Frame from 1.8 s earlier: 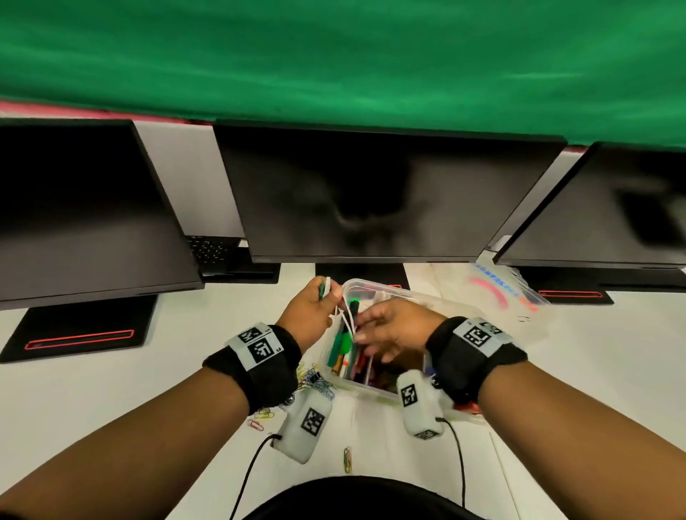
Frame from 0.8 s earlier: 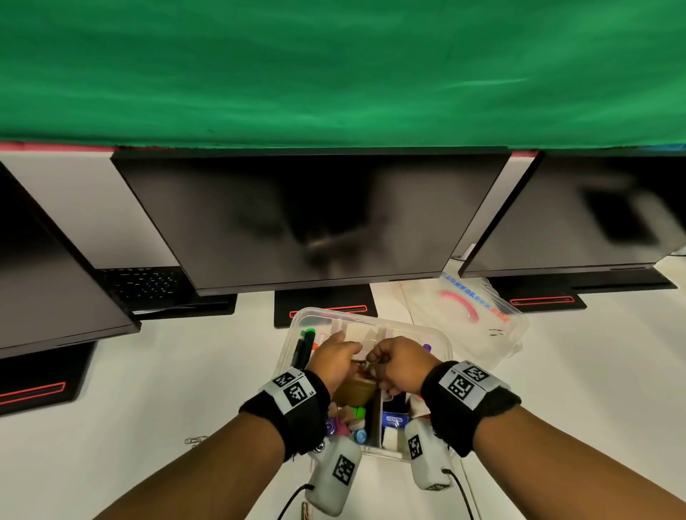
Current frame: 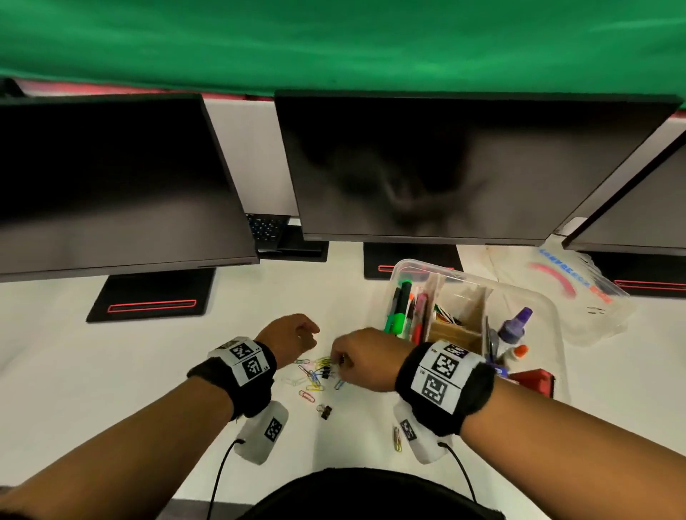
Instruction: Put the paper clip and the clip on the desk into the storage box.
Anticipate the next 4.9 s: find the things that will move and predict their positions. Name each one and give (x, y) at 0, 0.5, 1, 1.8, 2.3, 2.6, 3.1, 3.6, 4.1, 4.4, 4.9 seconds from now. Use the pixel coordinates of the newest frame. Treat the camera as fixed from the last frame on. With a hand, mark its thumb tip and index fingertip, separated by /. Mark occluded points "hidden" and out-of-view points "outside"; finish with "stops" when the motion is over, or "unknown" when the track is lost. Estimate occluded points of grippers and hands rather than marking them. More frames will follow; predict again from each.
large bunch of colored paper clips and binder clips: (320, 373) (320, 373) (320, 373) (353, 347) (354, 348) (358, 354) (357, 333) (428, 280) (446, 301) (459, 294) (457, 283)
left hand: (313, 338)/(317, 334) (302, 403)/(305, 349) (323, 411)/(321, 356) (340, 416)/(334, 356) (356, 401)/(348, 334) (359, 380)/(356, 355) (344, 333)/(353, 333) (408, 289)/(419, 282) (428, 308)/(439, 300) (446, 296)/(453, 290) (453, 281)/(457, 270)
right hand: (339, 364)/(332, 356) (389, 375)/(373, 366) (389, 446)/(387, 398) (377, 400)/(386, 382) (359, 385)/(357, 333) (368, 366)/(360, 356) (361, 342)/(355, 337) (429, 289)/(418, 281) (448, 306)/(437, 301) (463, 296)/(453, 294) (468, 281)/(459, 279)

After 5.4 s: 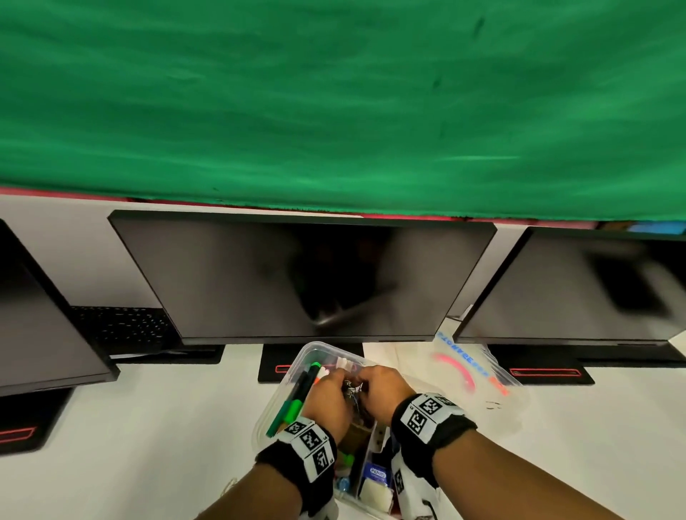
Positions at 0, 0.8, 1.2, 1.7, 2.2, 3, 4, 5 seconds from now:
large bunch of colored paper clips and binder clips: (353, 390) (320, 406) (301, 415) stops
small bunch of paper clips with black binder clip: outside outside outside outside outside outside outside (201, 493)
left hand: (346, 389)/(354, 371) (263, 412)/(278, 410) (176, 510)/(188, 483) outside/(162, 493) outside outside/(198, 481) outside/(219, 511) (201, 483)/(209, 490)
right hand: (363, 387)/(345, 377) (305, 434)/(295, 436) (281, 455)/(271, 444) (220, 518)/(221, 482) outside/(224, 498) outside/(239, 484) outside (209, 473)/(210, 463)

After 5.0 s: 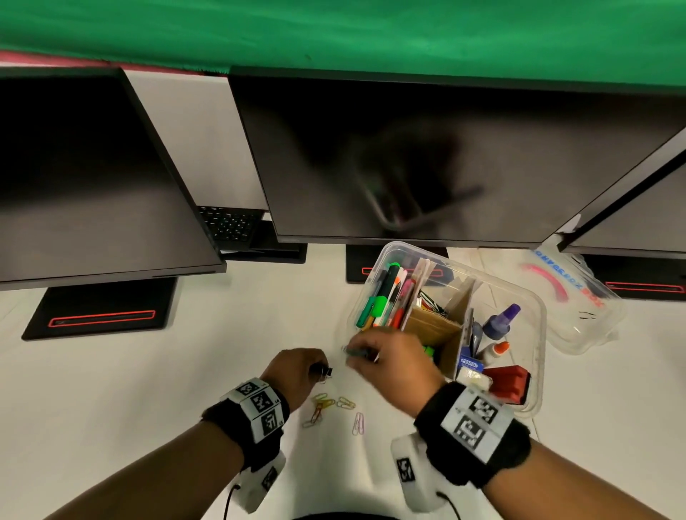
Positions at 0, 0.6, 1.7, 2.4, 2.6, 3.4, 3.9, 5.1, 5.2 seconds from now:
clear plastic storage box: (448, 327) (448, 327) (444, 325) (399, 329) stops
small bunch of paper clips with black binder clip: (323, 371) (368, 320) (429, 307) hidden hidden hidden hidden hidden hidden
few colored paper clips: (326, 407) (326, 407) (326, 407) (326, 407) (326, 407) (334, 425) (340, 436) (347, 441) (346, 440)
left hand: (320, 363)/(326, 369) (361, 321)/(374, 318) (427, 302)/(433, 297) (371, 305)/(380, 298) (330, 314)/(341, 308) (322, 426)/(328, 377) (318, 422)/(332, 407) (333, 439)/(339, 412) (332, 438)/(337, 419)
right hand: (346, 355)/(341, 347) (445, 295)/(437, 287) (473, 409)/(445, 381) (433, 400)/(406, 379) (423, 405)/(410, 385) (346, 423)/(332, 392) (377, 450)/(364, 441) (382, 426)/(371, 412) (381, 427)/(375, 421)

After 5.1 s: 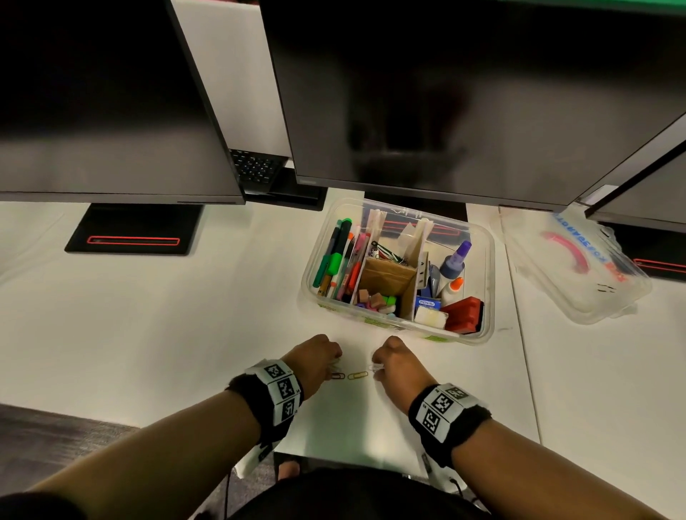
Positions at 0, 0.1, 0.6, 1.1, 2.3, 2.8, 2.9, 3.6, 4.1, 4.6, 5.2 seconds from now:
few colored paper clips: (345, 375) (345, 374) (342, 378) (346, 373) (400, 384) (442, 284) (438, 263) hidden hidden hidden hidden
yellow paper clip: hidden hidden hidden hidden (385, 385) (385, 385) (385, 385) (385, 385) (384, 389) (383, 393) (429, 233)
left hand: (332, 368)/(340, 347) (331, 367)/(338, 353) (329, 366)/(331, 363) (329, 369)/(336, 363) (383, 251)/(394, 252) (394, 239)/(403, 240) (387, 244)/(399, 245) (334, 258)/(347, 243) (327, 268)/(343, 244) (326, 280)/(344, 259) (325, 281)/(344, 257)
right hand: (379, 363)/(370, 351) (378, 364)/(373, 360) (380, 368)/(372, 367) (353, 378)/(346, 371) (410, 379)/(399, 376) (445, 284)/(439, 290) (445, 261)/(437, 265) (412, 247)/(401, 240) (387, 384)/(368, 370) (394, 385)/(390, 386) (435, 235)/(422, 226)

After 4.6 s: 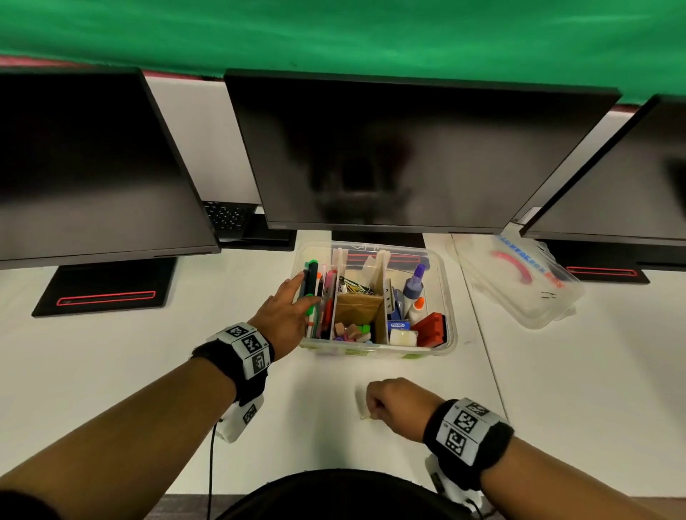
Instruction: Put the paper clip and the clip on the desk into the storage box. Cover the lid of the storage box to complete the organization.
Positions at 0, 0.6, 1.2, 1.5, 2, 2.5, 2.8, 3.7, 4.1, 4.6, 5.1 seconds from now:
clear lid with pink handle: (519, 276) (519, 276) (519, 276) (523, 274) (520, 304) (504, 302) (505, 313) (406, 256) (368, 290) (365, 297) (367, 298)
yellow paper clip: (367, 416) (389, 264) hidden hidden hidden hidden hidden hidden hidden hidden hidden
left hand: (303, 315)/(318, 294) (303, 317)/(318, 292) (318, 311)/(306, 271) (320, 314)/(309, 277) (319, 316)/(313, 280) (318, 322)/(314, 288) (319, 323)/(315, 290) (310, 243)/(312, 232) (292, 276)/(289, 282) (294, 285)/(275, 270) (293, 279)/(286, 261)
right hand: (377, 407)/(373, 409) (395, 265)/(384, 258) (509, 326)/(515, 305) (512, 335)/(526, 312) (516, 368)/(516, 355) (454, 363)/(473, 333) (479, 362)/(480, 349) (514, 207)/(512, 205) (444, 284)/(451, 266) (439, 288)/(446, 274) (440, 287)/(450, 278)

